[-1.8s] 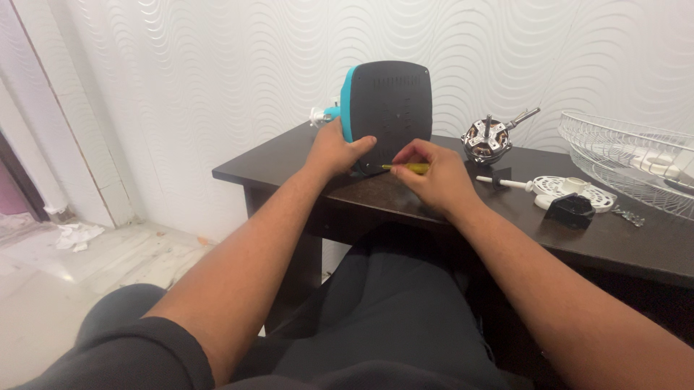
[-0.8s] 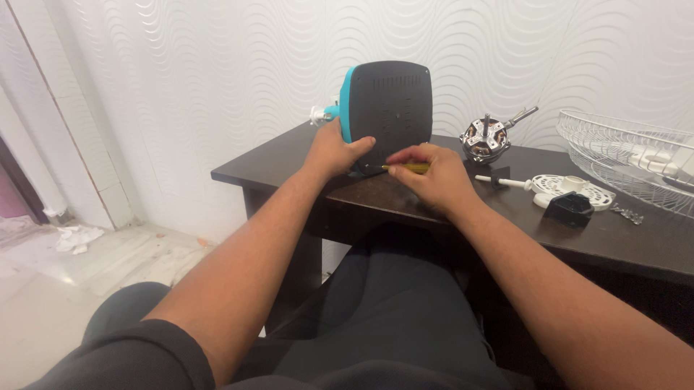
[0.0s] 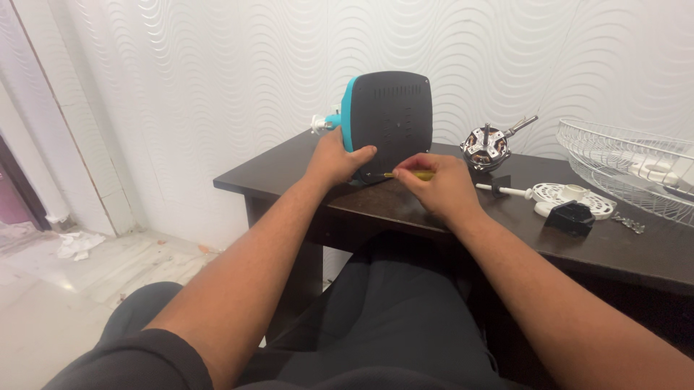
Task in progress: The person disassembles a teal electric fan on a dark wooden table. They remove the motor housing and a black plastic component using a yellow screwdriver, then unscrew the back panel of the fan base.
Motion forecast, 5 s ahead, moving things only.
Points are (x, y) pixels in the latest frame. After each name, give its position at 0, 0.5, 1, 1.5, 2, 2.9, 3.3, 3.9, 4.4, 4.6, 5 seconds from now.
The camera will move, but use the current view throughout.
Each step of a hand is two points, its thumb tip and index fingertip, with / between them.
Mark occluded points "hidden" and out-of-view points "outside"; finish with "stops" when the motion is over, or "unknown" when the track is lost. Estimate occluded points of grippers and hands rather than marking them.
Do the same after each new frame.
teal fan base with black back panel: (386, 125) (386, 124) (387, 124) (384, 125) (387, 121) (399, 124) stops
yellow screwdriver: (404, 174) (405, 176) (404, 176) (407, 172) (381, 192) (389, 196) stops
small metal screw: (369, 174) (369, 174) (369, 174) (369, 174) (369, 174) hidden hidden hidden hidden (390, 182) (390, 182)
left hand: (373, 149)/(359, 139) (374, 149)/(360, 140) (372, 152)/(358, 139) (371, 144)/(358, 134) (376, 149)/(365, 135) (392, 160)/(380, 144) stops
right hand: (397, 172)/(401, 169) (398, 170)/(407, 172) (401, 170)/(406, 174) (407, 162)/(411, 161) (386, 192)/(392, 187) (391, 181)/(399, 180) (390, 180)/(401, 181) (392, 180)/(401, 180) (390, 180)/(402, 181) (392, 183)/(401, 182) (393, 186)/(402, 183)

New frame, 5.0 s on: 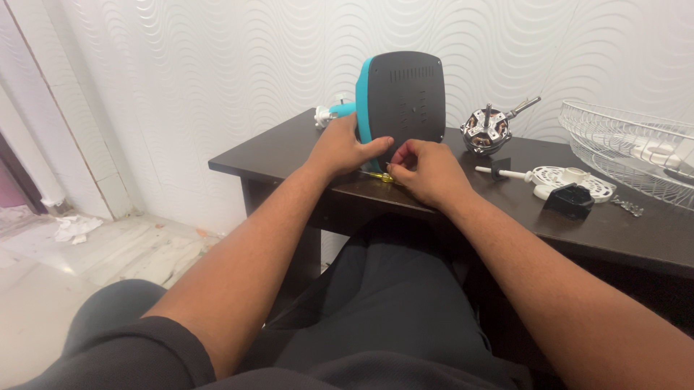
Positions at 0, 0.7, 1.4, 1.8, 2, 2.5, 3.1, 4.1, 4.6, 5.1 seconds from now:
teal fan base with black back panel: (399, 105) (400, 105) (401, 105) (401, 106) (402, 105) (401, 106) (401, 105) (398, 107) (376, 102) (372, 100)
left hand: (388, 143)/(376, 127) (388, 143)/(378, 125) (389, 144)/(378, 128) (389, 143)/(379, 128) (389, 144)/(377, 129) (388, 143)/(376, 129) (389, 144)/(375, 130) (371, 130)/(348, 106) (337, 115)/(305, 96) (333, 115)/(300, 98)
right hand: (391, 168)/(400, 166) (390, 168)/(398, 163) (390, 166)/(398, 163) (389, 168)/(398, 162) (389, 169)/(399, 162) (391, 166)/(398, 162) (388, 167)/(398, 164) (409, 153)/(406, 148) (424, 141)/(411, 146) (413, 140)/(414, 159)

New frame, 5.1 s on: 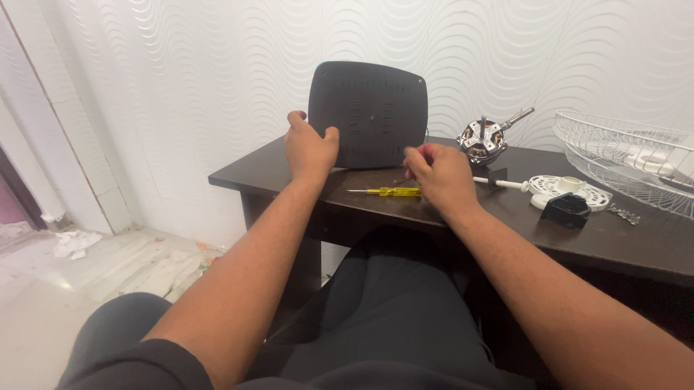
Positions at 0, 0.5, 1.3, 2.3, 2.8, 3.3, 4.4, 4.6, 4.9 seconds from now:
right hand: (409, 153)/(411, 171) (396, 170)/(394, 163) (389, 180)/(391, 173) (585, 226)/(597, 223) (604, 222)/(617, 221) (609, 223)/(637, 210) (581, 247)/(604, 235) (584, 248)/(602, 245) (582, 252)/(596, 237)

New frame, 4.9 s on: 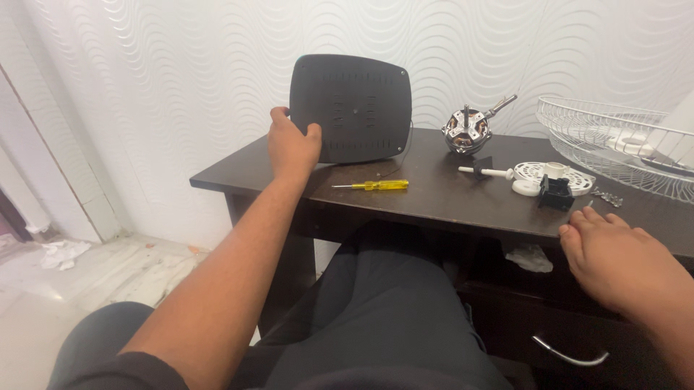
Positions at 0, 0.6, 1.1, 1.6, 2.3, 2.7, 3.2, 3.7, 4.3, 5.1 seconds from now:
yellow screwdriver: (376, 185) (376, 185) (376, 185) (376, 185) (376, 185) (376, 185) (376, 185) (376, 185) (388, 172) (418, 153)
left hand: (312, 125)/(283, 109) (313, 125)/(283, 109) (314, 127)/(284, 110) (314, 126)/(285, 111) (313, 127)/(284, 112) (312, 127)/(282, 113) (310, 127)/(281, 114) (311, 126)/(280, 117) (310, 134)/(279, 131) (297, 127)/(267, 118)
right hand: (568, 233)/(581, 218) (569, 222)/(581, 207) (585, 209)/(586, 212) (591, 210)/(590, 214) (588, 211)/(590, 211) (580, 242)/(595, 247) (527, 250)/(576, 261) (478, 203)/(476, 194) (404, 175)/(408, 170) (426, 151)/(418, 149)

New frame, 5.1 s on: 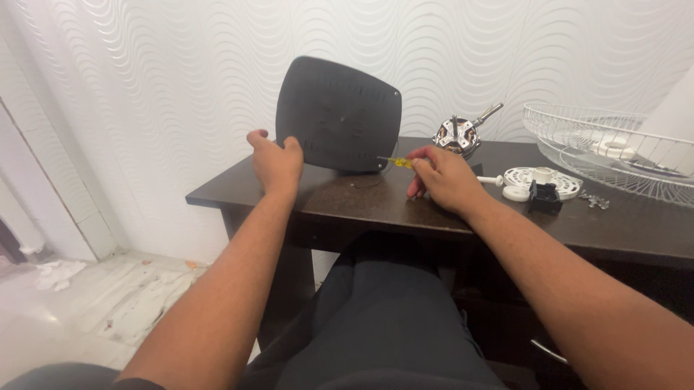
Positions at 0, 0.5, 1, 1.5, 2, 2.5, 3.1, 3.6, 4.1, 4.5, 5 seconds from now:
teal fan base with black back panel: (339, 115) (335, 106) (332, 106) (335, 110) (342, 110) (345, 111) (345, 109) (351, 110) stops
yellow screwdriver: (409, 164) (401, 173) stops
left hand: (290, 141)/(259, 134) (286, 120)/(259, 106) (310, 135)/(257, 98) (308, 125)/(260, 102) (338, 176)/(307, 140) (339, 179)/(316, 147) (343, 180)/(317, 149) (342, 178)/(317, 152) stops
right hand: (416, 161)/(409, 159) (407, 176)/(399, 171) (404, 173)/(398, 171) (406, 172)/(401, 173) (405, 172)/(400, 174) (402, 185)/(402, 179) (406, 171)/(406, 177) (404, 179)/(407, 175) (400, 187)/(406, 181) (403, 179)/(406, 174) (403, 178)/(406, 176)

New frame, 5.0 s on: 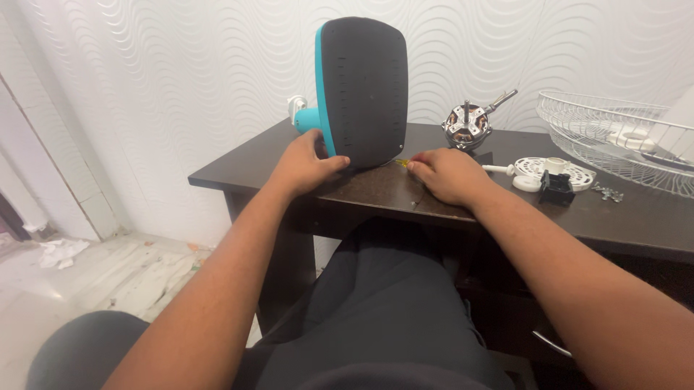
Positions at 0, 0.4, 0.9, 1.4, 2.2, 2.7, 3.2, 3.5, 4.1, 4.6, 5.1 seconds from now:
teal fan base with black back panel: (360, 92) (361, 90) (345, 94) (343, 95) (357, 91) (348, 94) (342, 93) (337, 91) (348, 93) stops
yellow screwdriver: (406, 164) (405, 165) (405, 161) (405, 160) (402, 163) (399, 164) (391, 159) (388, 157) (387, 153) (379, 160) (380, 162)
left hand: (343, 161)/(323, 142) (341, 155)/(318, 131) (340, 152)/(313, 125) (338, 151)/(313, 121) (337, 152)/(311, 119) (334, 155)/(315, 128) (333, 155)/(316, 132) (330, 144)/(312, 119) (333, 149)/(322, 142) (332, 161)/(327, 146) (340, 172)/(325, 144)
right hand: (410, 166)/(412, 164) (411, 166)/(412, 163) (413, 160)/(414, 158) (411, 156)/(410, 162) (408, 161)/(403, 162) (402, 171)/(405, 164) (396, 161)/(401, 161) (393, 153)/(396, 154) (394, 146)/(388, 148) (389, 159)/(388, 164) (388, 159)/(388, 162)

